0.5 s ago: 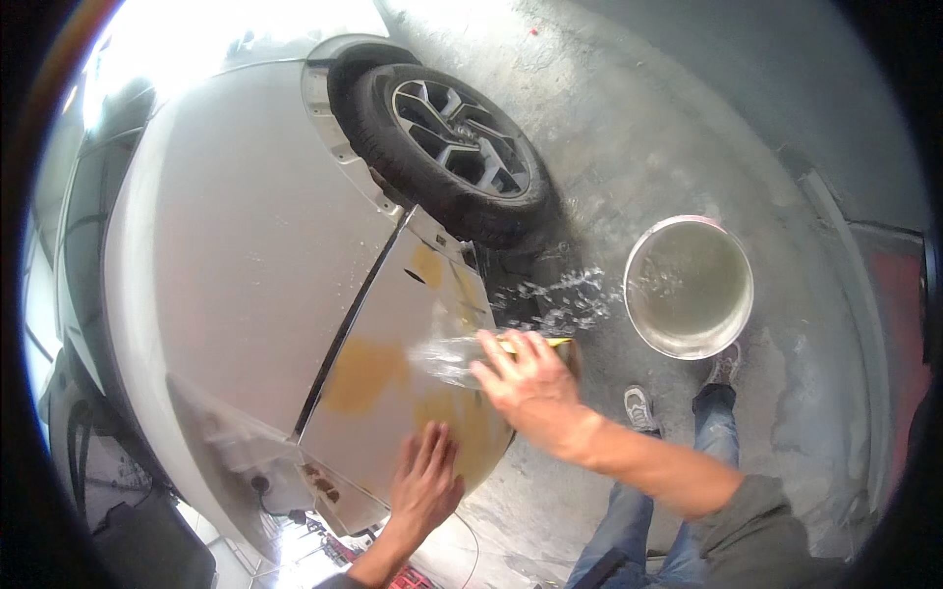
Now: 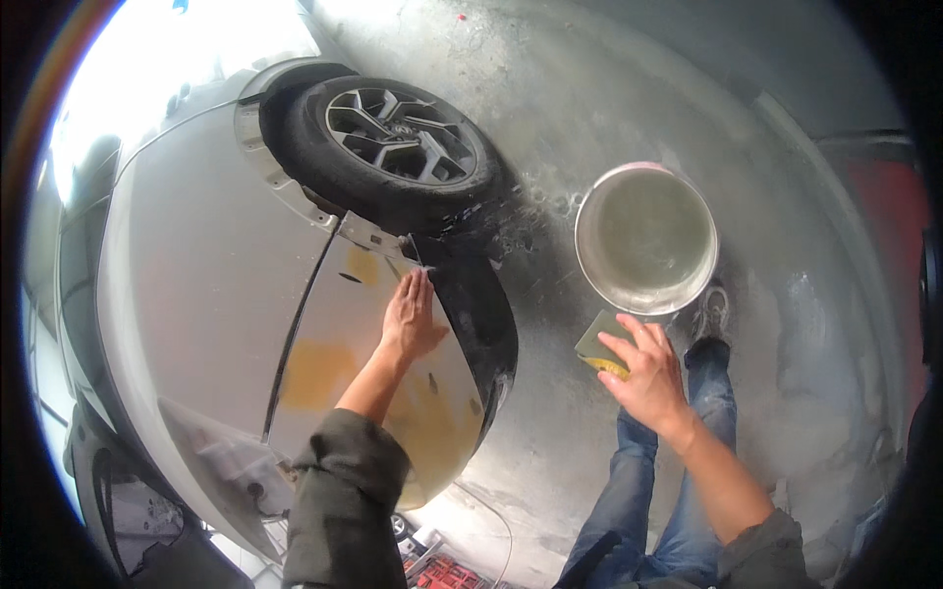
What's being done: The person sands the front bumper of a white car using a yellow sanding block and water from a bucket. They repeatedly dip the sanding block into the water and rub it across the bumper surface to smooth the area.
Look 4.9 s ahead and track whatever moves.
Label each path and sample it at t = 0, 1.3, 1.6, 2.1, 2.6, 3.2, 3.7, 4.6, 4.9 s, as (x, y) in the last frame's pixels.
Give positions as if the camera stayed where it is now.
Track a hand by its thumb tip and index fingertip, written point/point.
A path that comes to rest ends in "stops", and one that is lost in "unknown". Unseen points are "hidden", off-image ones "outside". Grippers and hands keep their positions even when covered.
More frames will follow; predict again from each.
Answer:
yellow sanding block with sandpaper: (609, 348) hidden hidden (447, 408) (551, 429) (567, 470) (532, 479) (450, 458) (459, 393)
left hand: (447, 333)/(431, 284) (411, 483)/(423, 458) (413, 468)/(415, 444) (374, 401)/(335, 355) (367, 422)/(331, 373) (358, 344)/(323, 286) (359, 406)/(318, 349) (412, 480)/(402, 464) (419, 489)/(406, 470)
right hand: (604, 376)/(603, 337) (698, 231)/(693, 216) (655, 268)/(649, 253) (463, 431)/(445, 397) (545, 451)/(553, 414) (553, 480)/(571, 453) (518, 488)/(539, 461) (442, 463)/(454, 445) (451, 407)/(459, 381)

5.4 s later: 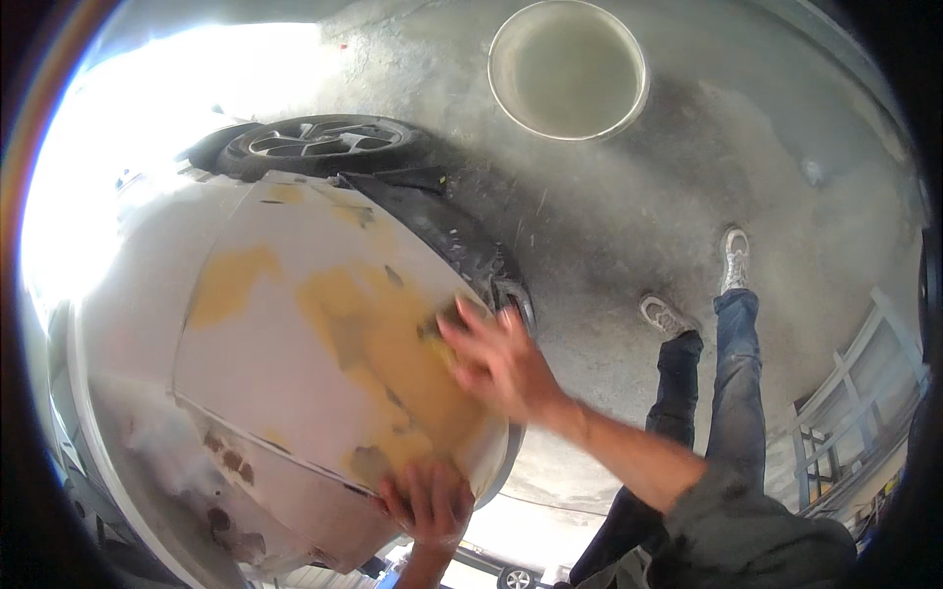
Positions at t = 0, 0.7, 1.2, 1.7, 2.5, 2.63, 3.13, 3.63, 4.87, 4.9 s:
yellow sanding block with sandpaper: (446, 339) (453, 311) (465, 361) (445, 289) (443, 300) (480, 398) (451, 409) (431, 329) (433, 298) (440, 305)
right hand: (452, 359)/(447, 317) (463, 343)/(450, 303) (466, 380)/(452, 339) (454, 320)/(441, 285) (457, 335)/(444, 293) (478, 431)/(470, 389) (449, 437)/(432, 396) (437, 366)/(427, 318) (453, 343)/(438, 298) (457, 351)/(443, 306)

